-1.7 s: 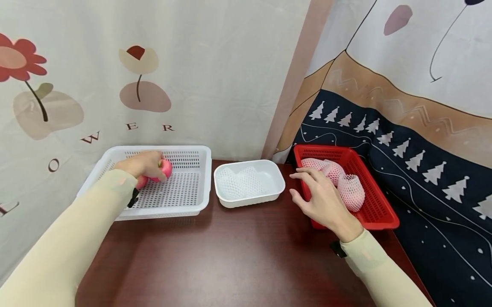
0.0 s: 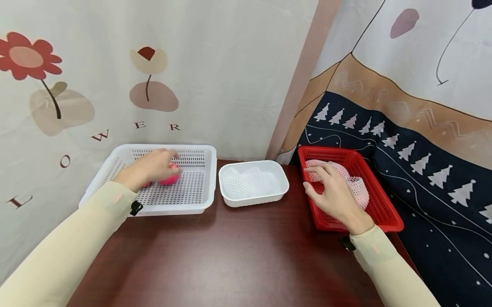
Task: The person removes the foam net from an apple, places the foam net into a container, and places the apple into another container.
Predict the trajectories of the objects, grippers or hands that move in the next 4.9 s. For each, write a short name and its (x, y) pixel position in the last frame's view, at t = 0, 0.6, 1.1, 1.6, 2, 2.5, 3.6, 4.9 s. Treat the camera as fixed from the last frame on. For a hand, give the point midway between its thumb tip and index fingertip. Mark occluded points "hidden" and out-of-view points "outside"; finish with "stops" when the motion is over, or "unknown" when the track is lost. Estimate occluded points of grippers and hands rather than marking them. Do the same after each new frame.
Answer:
left hand: (173, 165) (173, 171) (178, 173) (183, 177) (188, 182) (193, 187) (201, 195) (215, 205)
right hand: (300, 177) (306, 173) (310, 172) (310, 172) (309, 171) (310, 171) (311, 170) (305, 170)

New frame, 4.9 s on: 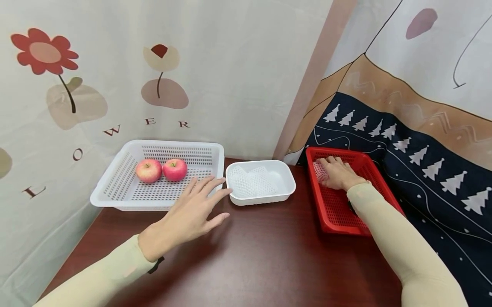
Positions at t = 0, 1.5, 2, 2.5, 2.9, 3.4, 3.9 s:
left hand: (222, 203) (232, 215) (235, 218) (242, 219) (248, 218) (252, 216) (257, 215)

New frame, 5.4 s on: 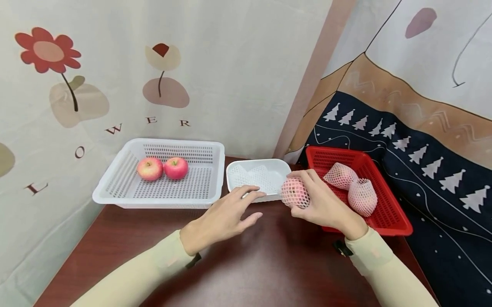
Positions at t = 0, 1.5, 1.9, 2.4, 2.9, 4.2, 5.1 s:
red-yellow apple: (295, 193) (275, 211) (273, 211) (269, 212) (267, 211) (255, 206) (250, 202)
white foam net: (295, 193) (276, 211) (275, 211) (273, 213) (270, 212) (263, 208) (258, 204)
left hand: (256, 205) (254, 206) (252, 208) (253, 213) (251, 212) (245, 208) (243, 205)
right hand: (284, 193) (265, 209) (261, 208) (260, 204) (258, 203) (252, 207) (260, 205)

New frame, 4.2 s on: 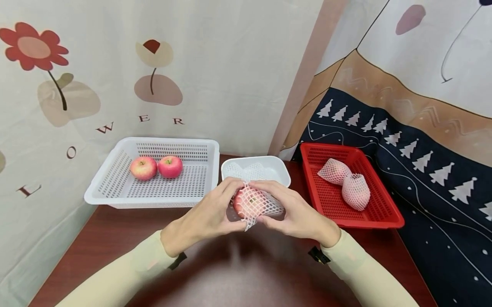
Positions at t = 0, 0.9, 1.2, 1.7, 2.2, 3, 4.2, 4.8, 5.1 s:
red-yellow apple: (251, 203) (246, 198) (244, 198) (240, 196) (236, 193) (231, 188) (220, 182) (214, 178) (214, 177)
white foam net: (258, 205) (254, 200) (252, 200) (250, 197) (249, 194) (259, 190) (277, 168) (275, 164) (272, 165)
left hand: (241, 205) (239, 202) (236, 201) (235, 199) (233, 196) (229, 191) (217, 182) (212, 178) (212, 178)
right hand: (248, 204) (256, 202) (253, 203) (256, 200) (257, 197) (264, 188) (281, 163) (279, 157) (275, 159)

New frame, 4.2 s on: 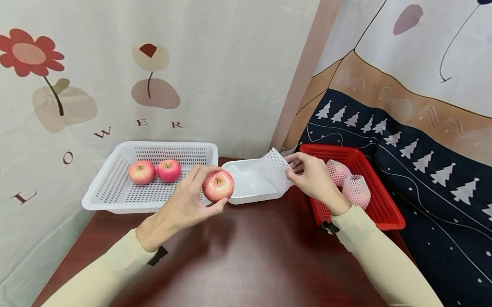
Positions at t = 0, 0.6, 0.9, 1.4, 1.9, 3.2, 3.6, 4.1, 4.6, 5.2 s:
red-yellow apple: (218, 186) (212, 182) (212, 181) (214, 182) (213, 182) (202, 170) (200, 166) (199, 161) stops
left hand: (215, 186) (210, 182) (210, 181) (211, 182) (210, 182) (199, 168) (196, 164) (196, 160) stops
right hand: (279, 166) (278, 159) (274, 161) (273, 163) (268, 165) (266, 167) (265, 176) (269, 182) (278, 181) (289, 178)

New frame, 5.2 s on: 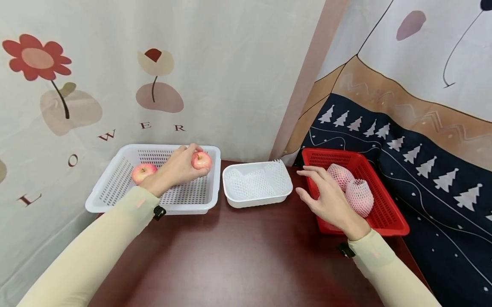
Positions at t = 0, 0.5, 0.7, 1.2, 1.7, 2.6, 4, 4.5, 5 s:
red-yellow apple: (201, 162) (200, 162) (200, 162) (199, 164) (198, 169) (200, 174) stops
left hand: (197, 161) (196, 161) (196, 161) (194, 160) (192, 168) (198, 168) (199, 177) (198, 181) (199, 188)
right hand: (292, 182) (301, 179) (305, 178) (313, 178) (318, 177) (322, 177) (343, 179) (350, 182) (349, 191)

